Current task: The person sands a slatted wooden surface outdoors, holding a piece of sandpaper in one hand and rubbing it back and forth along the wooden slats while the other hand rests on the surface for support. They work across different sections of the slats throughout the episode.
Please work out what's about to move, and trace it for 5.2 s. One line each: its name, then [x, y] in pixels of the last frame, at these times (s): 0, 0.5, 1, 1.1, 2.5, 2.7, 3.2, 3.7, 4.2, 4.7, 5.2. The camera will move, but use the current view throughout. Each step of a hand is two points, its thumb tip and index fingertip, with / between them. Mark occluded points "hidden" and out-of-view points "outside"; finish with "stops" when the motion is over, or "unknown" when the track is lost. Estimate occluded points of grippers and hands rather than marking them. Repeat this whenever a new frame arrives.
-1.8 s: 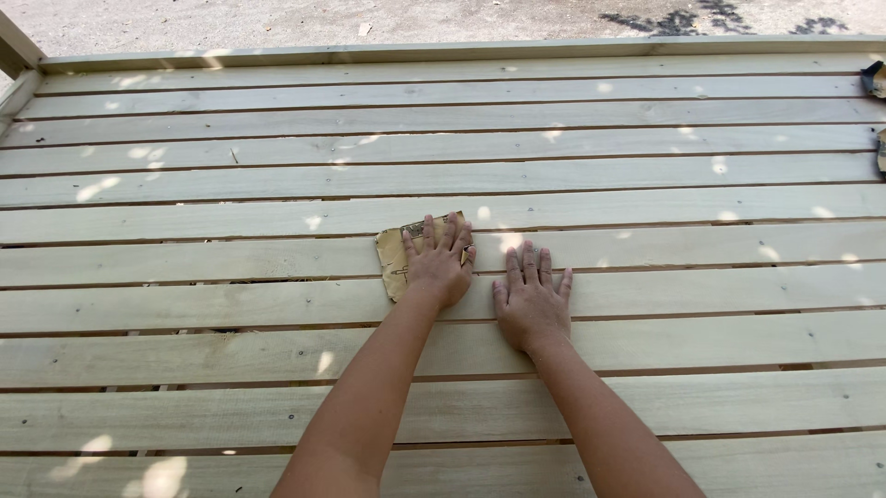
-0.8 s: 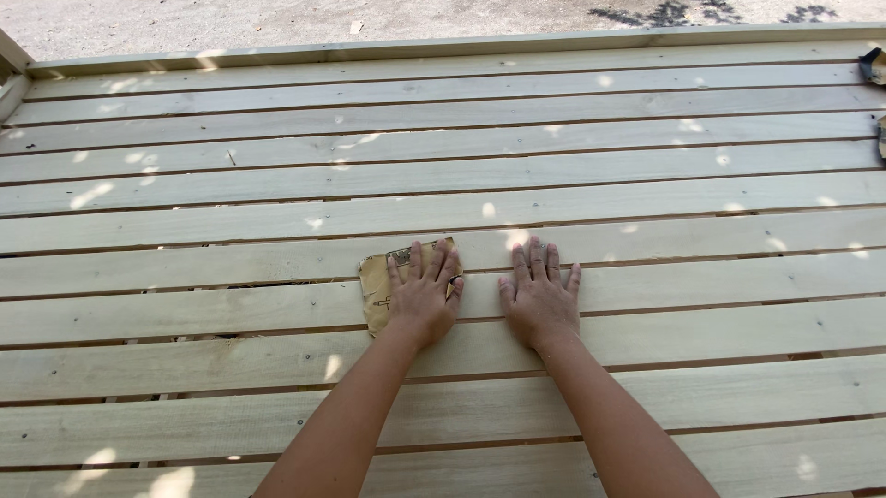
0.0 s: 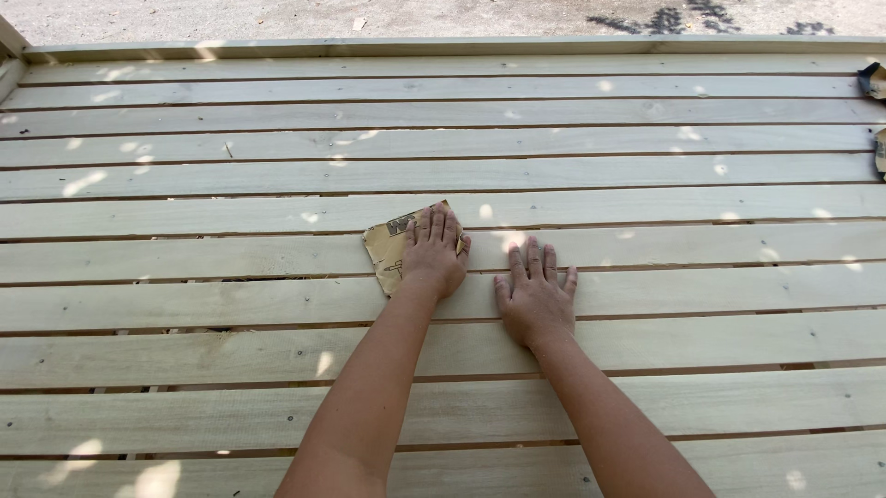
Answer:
tan sandpaper sheet: [410, 245] [400, 244] [399, 250] [402, 251] [377, 300] [393, 242] [378, 242] [371, 260] [370, 269] [356, 293] [343, 305]
left hand: [469, 241]/[450, 210] [457, 232]/[435, 203] [456, 241]/[438, 210] [458, 243]/[440, 214] [437, 294]/[423, 258] [449, 231]/[430, 203] [435, 229]/[415, 200] [426, 248]/[412, 217] [425, 259]/[412, 227] [412, 288]/[401, 253] [397, 297]/[387, 261]
right hand: [501, 280]/[516, 246] [503, 278]/[519, 245] [504, 278]/[521, 244] [505, 276]/[521, 243] [504, 273]/[520, 239] [506, 271]/[523, 238] [442, 285]/[467, 250] [444, 280]/[469, 243] stops

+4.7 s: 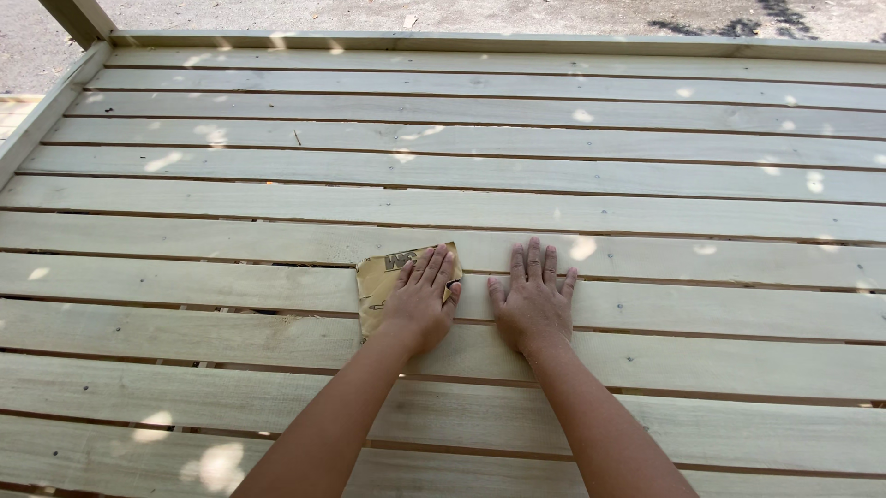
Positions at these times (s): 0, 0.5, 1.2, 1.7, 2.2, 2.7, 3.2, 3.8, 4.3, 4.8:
tan sandpaper sheet: [401, 289] [389, 300] [384, 253] [375, 270] [366, 290] [358, 297] [357, 288] [358, 295] [364, 281] [366, 284]
left hand: [458, 288]/[448, 252] [443, 296]/[433, 259] [438, 241]/[426, 212] [428, 260]/[417, 228] [420, 281]/[409, 248] [415, 288]/[402, 256] [412, 280]/[397, 249] [414, 289]/[402, 258] [418, 273]/[405, 241] [425, 275]/[410, 241]
right hand: [494, 279]/[522, 243] [494, 277]/[517, 241] [496, 277]/[519, 240] [498, 279]/[520, 242] [499, 279]/[522, 242] [499, 277]/[522, 239] [498, 278]/[521, 241] [499, 277]/[522, 241] [500, 278]/[523, 241] [504, 262]/[527, 229]

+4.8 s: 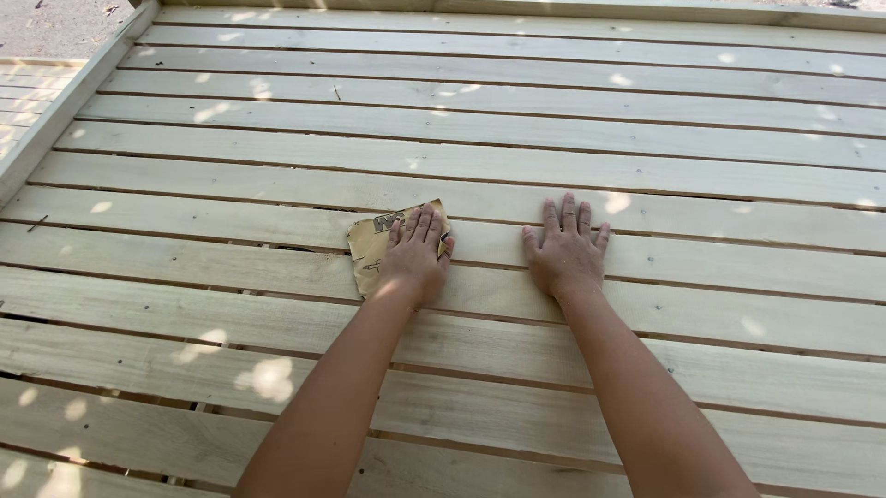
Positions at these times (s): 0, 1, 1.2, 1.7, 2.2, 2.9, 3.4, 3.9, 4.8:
tan sandpaper sheet: [393, 246] [398, 242] [401, 252] [411, 223] [427, 226] [433, 254] [425, 240] [430, 226] [439, 278]
left hand: [451, 239]/[437, 207] [452, 233]/[438, 202] [463, 244]/[446, 211] [472, 210]/[452, 180] [487, 215]/[469, 184] [492, 247]/[476, 213] [485, 230]/[466, 198] [492, 216]/[473, 184] [501, 272]/[485, 233]
right hand: [529, 230]/[553, 199] [516, 264]/[553, 228] [517, 263]/[555, 228] [519, 267]/[555, 231] [517, 267]/[555, 231] [508, 270]/[545, 234] [501, 272]/[538, 235] [501, 272]/[538, 236] [565, 277]/[601, 246]

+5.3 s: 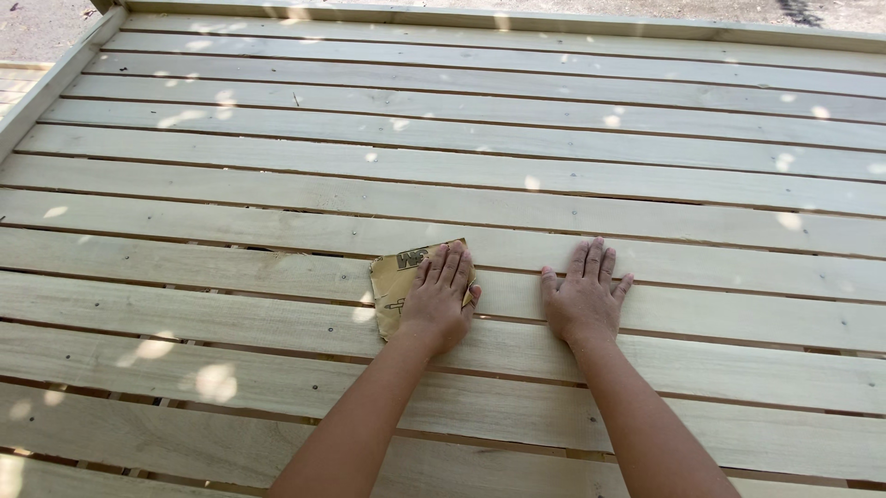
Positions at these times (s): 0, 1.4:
tan sandpaper sheet: [418, 286] [442, 236]
left hand: [477, 285]/[464, 246] [502, 230]/[488, 199]

